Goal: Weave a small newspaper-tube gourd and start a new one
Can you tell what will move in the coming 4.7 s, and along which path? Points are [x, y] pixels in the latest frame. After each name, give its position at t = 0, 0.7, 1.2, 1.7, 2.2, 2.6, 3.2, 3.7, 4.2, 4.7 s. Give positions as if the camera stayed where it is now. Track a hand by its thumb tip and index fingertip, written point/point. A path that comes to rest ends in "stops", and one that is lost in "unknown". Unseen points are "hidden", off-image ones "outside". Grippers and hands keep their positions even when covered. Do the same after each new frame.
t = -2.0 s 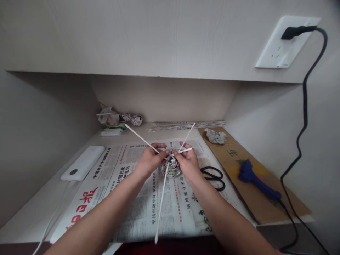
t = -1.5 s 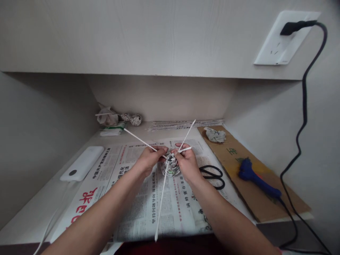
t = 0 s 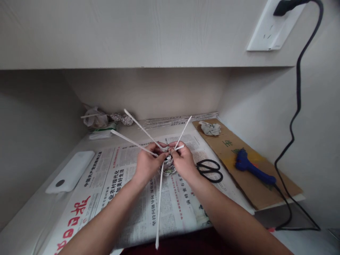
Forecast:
left hand: [168, 152]/[166, 146] [164, 152]/[164, 146] [163, 152]/[164, 147] [166, 154]/[168, 151] [166, 155]/[167, 154] [169, 156]/[169, 157] [168, 156]/[168, 156] [167, 153]/[165, 156] [167, 153]/[167, 148] [167, 152]/[170, 153]
right hand: [170, 148]/[170, 146] [172, 157]/[164, 142] [171, 152]/[170, 154] [176, 153]/[169, 155] [179, 154]/[173, 156] [170, 148]/[169, 151] [170, 149]/[174, 151] [170, 150]/[173, 151] [173, 152]/[173, 154] [172, 147]/[172, 150]

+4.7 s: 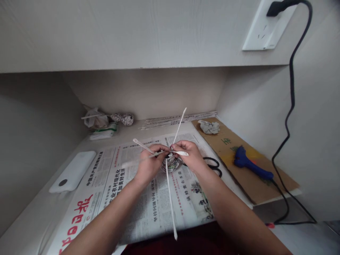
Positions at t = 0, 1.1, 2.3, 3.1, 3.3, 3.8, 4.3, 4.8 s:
left hand: [167, 151]/[170, 151] [167, 154]/[168, 151] [168, 152]/[169, 152] [171, 153]/[171, 152] [170, 151]/[169, 151] [164, 147]/[167, 146] [161, 149]/[164, 147] [165, 149]/[166, 148]
right hand: [171, 146]/[172, 149] [171, 148]/[170, 150] [173, 153]/[173, 152] [173, 146]/[174, 150] [175, 147]/[176, 149] [175, 151]/[171, 148] [168, 151]/[168, 152] [171, 150]/[171, 153]

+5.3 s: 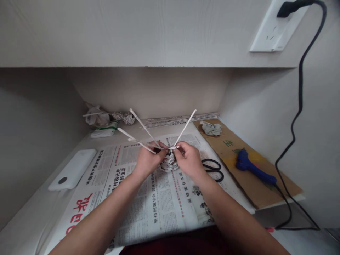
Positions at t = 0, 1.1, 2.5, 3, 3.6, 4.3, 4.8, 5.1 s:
woven newspaper gourd with protruding tubes: [169, 161] [171, 163] [169, 162] [168, 163] [169, 163] [171, 166] [168, 164] [165, 166]
left hand: [167, 151]/[168, 149] [167, 154]/[170, 153] [166, 161]/[170, 151] [170, 153]/[168, 147] [166, 152]/[166, 152] [169, 154]/[170, 154] [166, 153]/[167, 150] [164, 153]/[166, 151]
right hand: [174, 149]/[172, 150] [172, 149]/[171, 151] [173, 153]/[170, 149] [175, 154]/[169, 147] [172, 150]/[171, 152] [170, 148]/[174, 151] [169, 152]/[170, 155] [171, 155]/[166, 155]

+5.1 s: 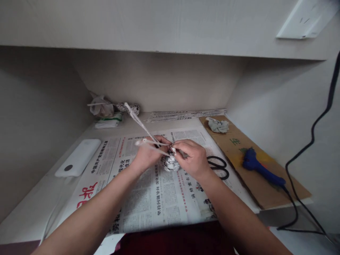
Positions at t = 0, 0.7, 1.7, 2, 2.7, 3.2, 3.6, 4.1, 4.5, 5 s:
woven newspaper gourd with protruding tubes: [171, 161] [169, 162] [166, 163] [167, 164] [167, 166] [166, 170] [165, 171] [165, 174] [172, 177] [168, 177]
left hand: [170, 147]/[172, 146] [169, 148]/[173, 147] [165, 151]/[170, 152] [166, 152]/[172, 151] [168, 152]/[170, 153] [165, 154]/[168, 153] [166, 154]/[168, 153] [165, 155]/[167, 154] [169, 160]/[167, 155] [171, 159]/[170, 157]
right hand: [177, 150]/[172, 150] [179, 154]/[174, 154] [165, 163]/[166, 158] [164, 166]/[164, 157] [165, 168]/[165, 161] [166, 160]/[168, 166] [167, 161]/[171, 167] [170, 157]/[168, 161] [168, 152]/[170, 156] [171, 152]/[168, 155]

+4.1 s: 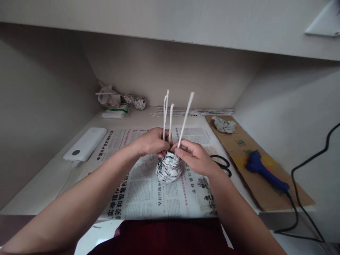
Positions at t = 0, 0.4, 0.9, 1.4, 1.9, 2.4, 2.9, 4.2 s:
woven newspaper gourd with protruding tubes: [169, 167] [177, 170] [172, 170] [173, 172] [177, 171] [176, 156] [177, 159] [176, 147]
left hand: [170, 149]/[173, 148] [175, 154]/[172, 148] [177, 153]/[175, 151] [176, 154]/[174, 154] [180, 152]/[178, 152] [174, 145]/[176, 148] [173, 151]/[175, 152] [173, 159]/[177, 160]
right hand: [175, 151]/[173, 154] [174, 146]/[176, 150] [177, 146]/[174, 149] [177, 146]/[173, 148] [179, 146]/[175, 143] [183, 144]/[180, 137] [179, 146]/[176, 144] [183, 154]/[181, 146]

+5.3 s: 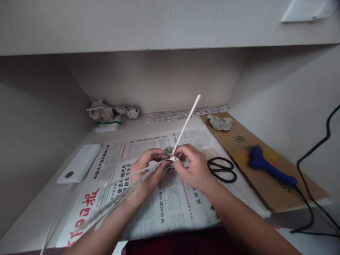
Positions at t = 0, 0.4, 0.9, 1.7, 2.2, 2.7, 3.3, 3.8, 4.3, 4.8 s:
woven newspaper gourd with protruding tubes: [171, 156] [171, 161] [174, 162] [176, 168] [178, 169] [178, 169] [177, 169] [175, 168] stops
left hand: [168, 162]/[166, 155] [169, 163]/[171, 159] [168, 158]/[176, 157] [177, 165]/[182, 159] [175, 159]/[179, 157] [178, 160]/[177, 158] [177, 160]/[175, 159] [174, 156]/[175, 157] [173, 157]/[174, 156] [170, 157]/[172, 156]
right hand: [176, 158]/[174, 157] [176, 156]/[174, 157] [177, 153]/[177, 155] [177, 151]/[178, 153] [178, 151]/[178, 153] [178, 151]/[178, 153] [177, 151]/[177, 152] [176, 158]/[178, 149] [179, 155]/[178, 156] [175, 161]/[174, 162]

